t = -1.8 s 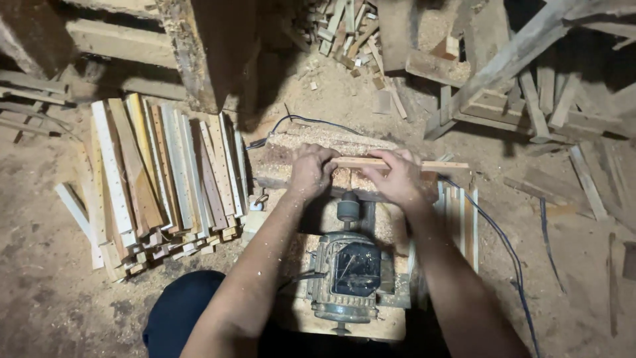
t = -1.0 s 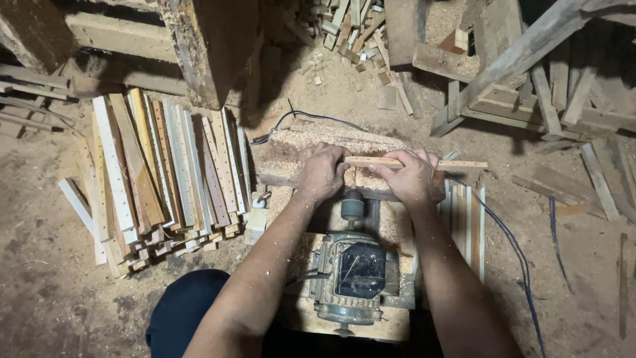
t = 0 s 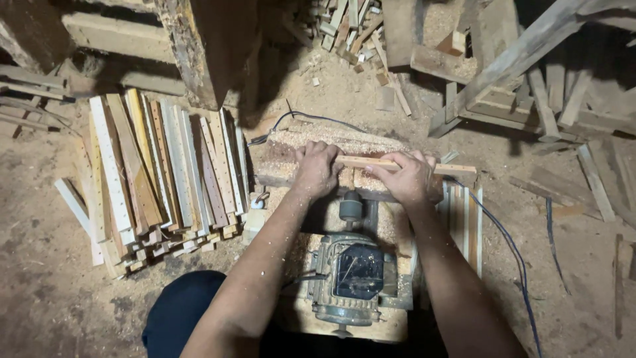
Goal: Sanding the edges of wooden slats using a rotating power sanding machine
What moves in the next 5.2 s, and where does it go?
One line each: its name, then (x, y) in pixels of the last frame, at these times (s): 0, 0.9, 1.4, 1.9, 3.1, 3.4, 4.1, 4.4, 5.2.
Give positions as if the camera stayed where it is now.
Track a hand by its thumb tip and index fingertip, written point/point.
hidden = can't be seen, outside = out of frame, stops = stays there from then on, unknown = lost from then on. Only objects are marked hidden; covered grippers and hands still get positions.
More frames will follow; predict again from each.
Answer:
reddish-tan wooden slat: (402, 166) (393, 164) (391, 164) (389, 166) (371, 160) (369, 163) (366, 162) (355, 160) (347, 157)

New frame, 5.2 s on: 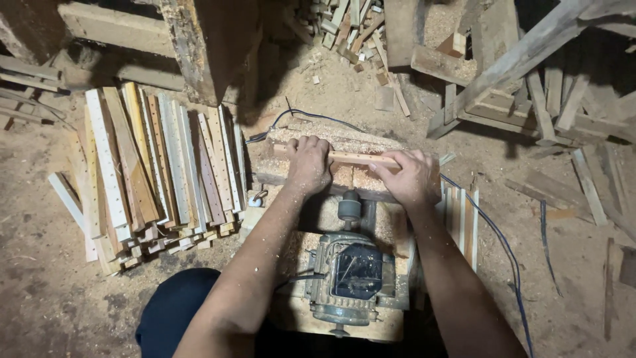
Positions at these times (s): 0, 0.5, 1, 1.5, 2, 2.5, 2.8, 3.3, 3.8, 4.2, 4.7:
reddish-tan wooden slat: (347, 157) (343, 161) (336, 156) (330, 158) (328, 160) (322, 157) (317, 156) (311, 154) (305, 153) (304, 155) (295, 153)
right hand: (372, 168)/(381, 159) (369, 171)/(377, 165) (372, 168)/(379, 160) (367, 170)/(372, 164) (366, 172)/(372, 166) (364, 169)/(370, 161) (363, 168)/(369, 161) (366, 167)/(372, 159) (364, 168)/(369, 161) (365, 167)/(371, 158) (362, 166)/(364, 160)

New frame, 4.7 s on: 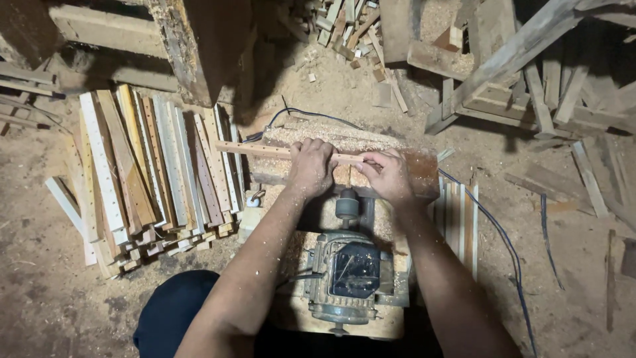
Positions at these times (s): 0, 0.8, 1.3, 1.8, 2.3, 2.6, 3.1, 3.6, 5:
reddish-tan wooden slat: (291, 153) (289, 155) (276, 160) (216, 174) (213, 166) stops
left hand: (338, 160)/(332, 158) (331, 167)/(329, 160) (271, 169)/(271, 160) (195, 170)/(197, 169) (270, 148)/(269, 141) (374, 165)/(367, 153) (461, 247)/(451, 241) (465, 256)/(453, 253) (337, 162)/(334, 150)
right hand: (358, 166)/(361, 159) (356, 167)/(359, 160) (321, 156)/(325, 150) (205, 190)/(208, 194) (275, 164)/(277, 146) (400, 179)/(403, 161) (460, 247)/(462, 242) (475, 251)/(473, 251) (365, 167)/(374, 153)

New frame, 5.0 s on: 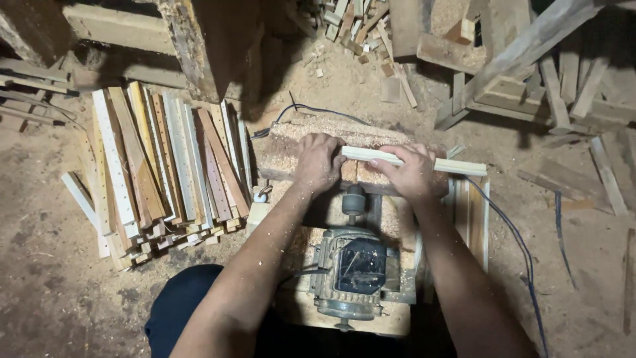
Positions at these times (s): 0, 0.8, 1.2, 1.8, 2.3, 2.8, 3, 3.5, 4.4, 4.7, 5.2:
cream-white wooden slat: (413, 161) (416, 164) (407, 159) (404, 163) (394, 159) (392, 161) (386, 156) (381, 157) (372, 156) (369, 156) (359, 154)

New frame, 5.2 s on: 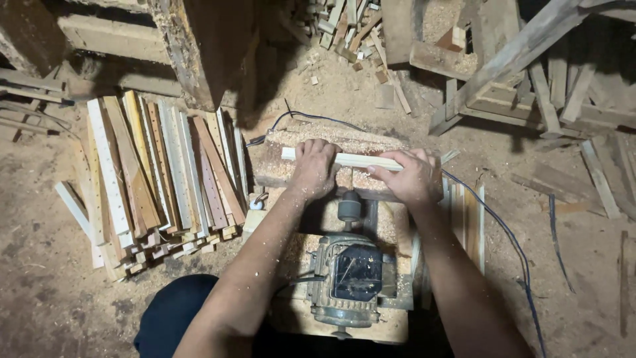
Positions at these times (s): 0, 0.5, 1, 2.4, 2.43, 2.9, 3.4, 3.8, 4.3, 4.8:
cream-white wooden slat: (355, 161) (351, 163) (342, 160) (327, 161) (327, 161) (319, 157) (316, 159) (306, 155) stops

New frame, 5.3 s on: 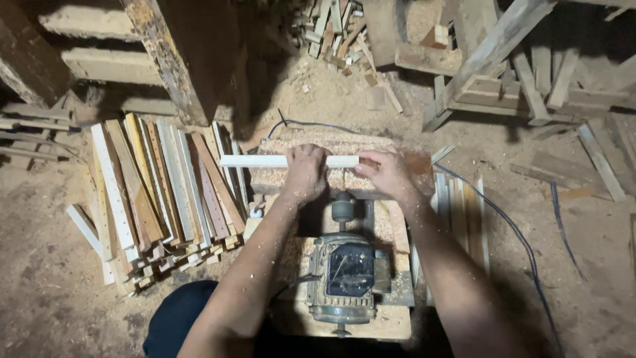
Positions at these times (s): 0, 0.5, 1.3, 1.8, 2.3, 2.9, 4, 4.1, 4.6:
cream-white wooden slat: (289, 161) (284, 164) (338, 151) (389, 159) (399, 160) (391, 161) (377, 163) stops
left hand: (328, 170)/(326, 160) (331, 171)/(328, 162) (288, 162)/(287, 155) (324, 167)/(323, 162) (332, 170)/(329, 165) (325, 165)/(322, 162) (328, 169)/(325, 163) stops
right hand: (358, 171)/(358, 157) (353, 172)/(353, 160) (401, 146)/(408, 140) (367, 169)/(369, 152) (354, 171)/(363, 161) (359, 167)/(368, 159) stops

